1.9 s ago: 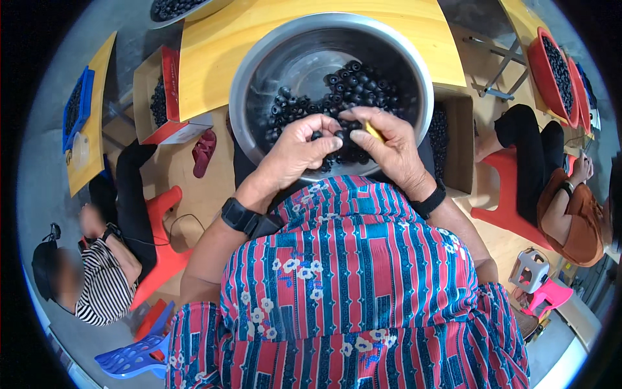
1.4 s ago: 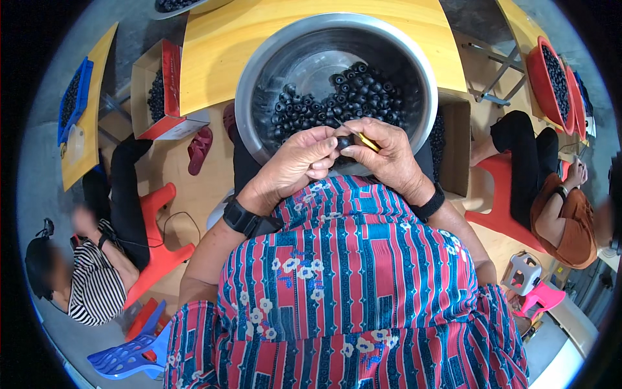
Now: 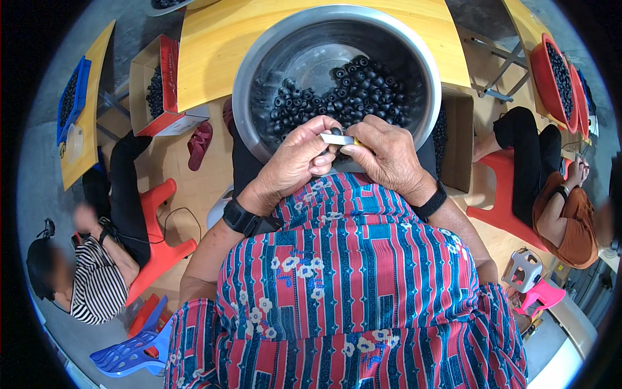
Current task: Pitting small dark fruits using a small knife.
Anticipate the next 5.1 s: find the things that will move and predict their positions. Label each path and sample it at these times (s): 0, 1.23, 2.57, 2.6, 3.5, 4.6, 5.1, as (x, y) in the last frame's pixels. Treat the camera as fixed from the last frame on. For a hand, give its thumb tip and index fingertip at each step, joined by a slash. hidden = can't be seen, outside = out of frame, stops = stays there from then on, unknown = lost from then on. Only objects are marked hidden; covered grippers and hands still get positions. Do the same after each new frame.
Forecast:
small knife with yellow handle: (348, 141) (353, 148) (349, 137) (349, 138) (364, 117) (371, 129) (361, 134)
left hand: (328, 132)/(340, 132) (318, 125)/(329, 126) (323, 130)/(335, 129) (323, 130)/(335, 129) (332, 84)/(333, 64) (338, 134)/(340, 126) (334, 131)/(346, 132)
right hand: (344, 151)/(352, 138) (345, 156)/(339, 136) (345, 145)/(350, 134) (344, 148)/(348, 137) (359, 128)/(363, 123) (347, 139)/(350, 132) (341, 147)/(335, 122)

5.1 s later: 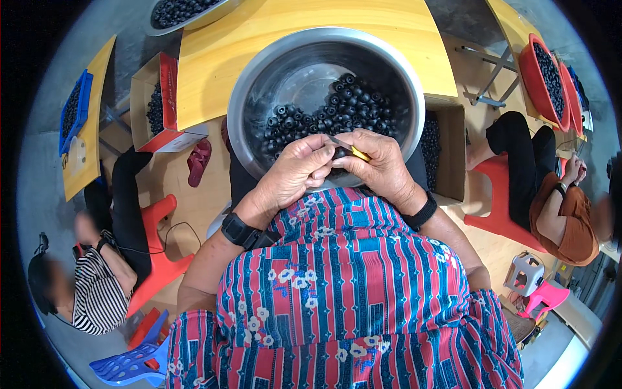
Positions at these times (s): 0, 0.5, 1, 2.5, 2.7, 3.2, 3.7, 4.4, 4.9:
small knife with yellow handle: (354, 151) (362, 145) (337, 154) (360, 136) (352, 142) (343, 155) (357, 157) (368, 147) (381, 146)
handful of small dark fruits: (339, 153) (334, 150) (322, 146) (321, 146) (323, 147) (323, 155) (295, 151) (317, 129) (332, 114)
left hand: (328, 148)/(340, 149) (326, 147)/(338, 147) (314, 139)/(327, 143) (315, 146)/(325, 148) (315, 147)/(327, 147) (318, 145)/(334, 144) (293, 131)/(306, 134) (339, 104)/(343, 85) (340, 116)/(339, 106)
right hand: (335, 164)/(329, 140) (337, 159)/(337, 131) (333, 161)/(340, 154) (344, 141)/(340, 130) (332, 153)/(330, 134) (332, 156)/(327, 139) (343, 159)/(343, 153) (350, 148)/(354, 143) (358, 146)/(363, 139)

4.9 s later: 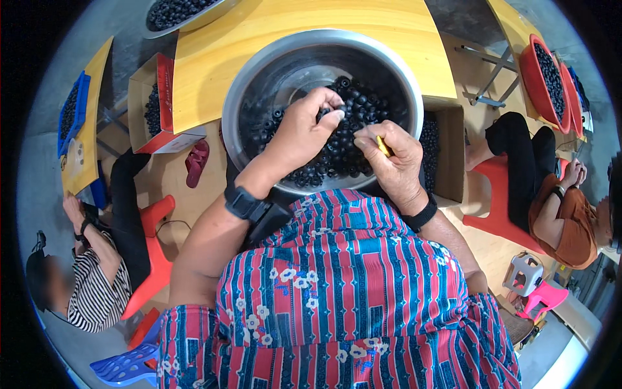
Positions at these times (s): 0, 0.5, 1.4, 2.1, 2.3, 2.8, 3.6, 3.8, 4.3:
small knife with yellow handle: (380, 144) (366, 148) (369, 159) (339, 171) (338, 172) (336, 170) (343, 148) (355, 163) (345, 170)
handful of small dark fruits: (330, 112) (336, 150) (332, 161) (326, 164) (326, 165) (323, 166) (321, 170) (321, 168) (324, 158)
left hand: (339, 114)/(338, 103) (334, 149)/(339, 148) (326, 157)/(339, 157) (322, 161)/(333, 166) (322, 163)/(332, 167) (317, 164)/(327, 166) (314, 168)/(325, 168) (314, 168)/(325, 167) (321, 152)/(332, 149)
right hand: (357, 144)/(362, 137) (342, 158)/(342, 137) (348, 169)/(352, 152) (338, 182)/(343, 168) (337, 183)/(342, 169) (335, 179)/(341, 171) (343, 158)/(343, 149) (337, 170)/(334, 151) (347, 175)/(330, 151)

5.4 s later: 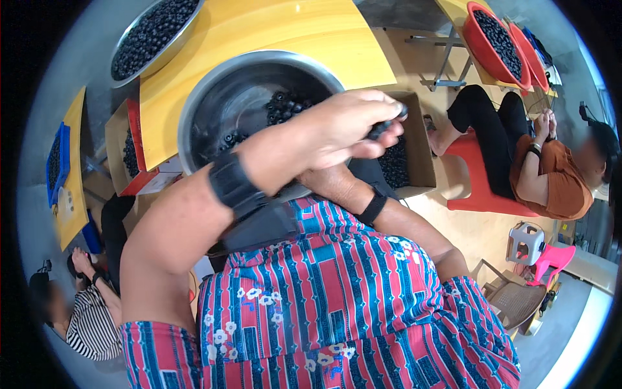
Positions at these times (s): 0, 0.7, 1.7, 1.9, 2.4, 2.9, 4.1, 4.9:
small knife with yellow handle: hidden (311, 135) (305, 125) (305, 123) (315, 131) (306, 143) (307, 136) (295, 148)
left hand: (398, 102)/(402, 120) (262, 130)/(273, 126) (259, 167)/(262, 152) (259, 167)/(262, 152) (267, 166)/(265, 141) (268, 171)/(268, 158) (275, 157)/(280, 153) (282, 166)/(284, 157)
right hand: (284, 162)/(280, 141) (297, 140)/(297, 131) (298, 131)/(298, 124) (299, 130)/(298, 123) (305, 138)/(303, 130) (296, 152)/(293, 147) (299, 152)/(293, 144) (299, 150)/(298, 149)

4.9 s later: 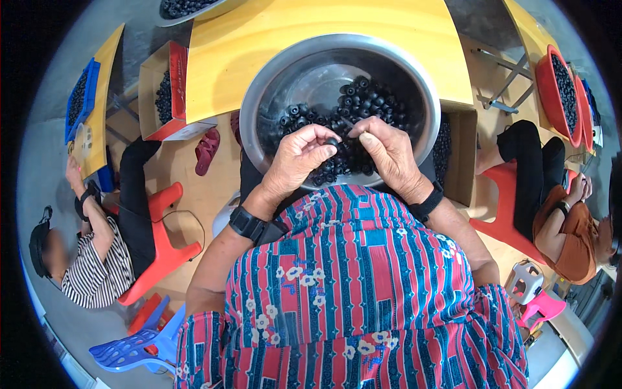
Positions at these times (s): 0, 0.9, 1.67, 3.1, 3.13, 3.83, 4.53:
small knife with yellow handle: (354, 133) (342, 143) (346, 123) (340, 148) (340, 148) (347, 127) (348, 148)
right hand: (359, 137)/(356, 135) (342, 152)/(347, 147) (351, 136)/(355, 135) (340, 158)/(348, 148) (340, 158)/(348, 148) (349, 141)/(350, 132) (346, 150)/(337, 132)

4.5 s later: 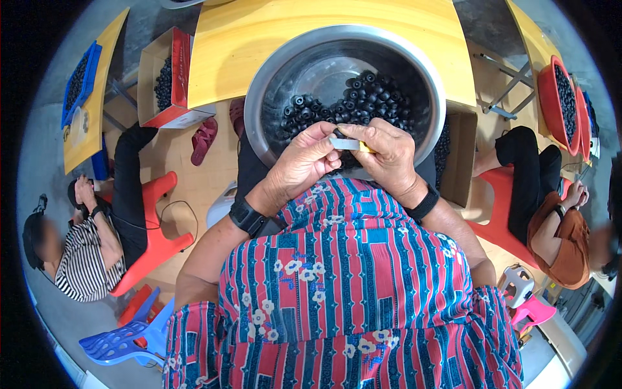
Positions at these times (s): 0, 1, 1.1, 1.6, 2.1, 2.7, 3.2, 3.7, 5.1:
small knife with yellow handle: (353, 145) (361, 136) (358, 137) (357, 139) (345, 145) (343, 147) (350, 132) (342, 147) (352, 127)
left hand: (328, 140)/(336, 127) (327, 135)/(342, 135) (327, 138)/(342, 141) (329, 142)/(343, 138) (324, 138)/(338, 135) (325, 140)/(338, 135) (326, 140)/(335, 137) (325, 140)/(336, 138) (333, 140)/(342, 142)
right hand: (351, 146)/(343, 128) (346, 144)/(342, 129) (345, 146)/(341, 133) (342, 152)/(338, 134) (344, 154)/(351, 143) (343, 155)/(349, 143) (354, 138)/(359, 137) (344, 154)/(354, 148) (358, 135)/(365, 134)

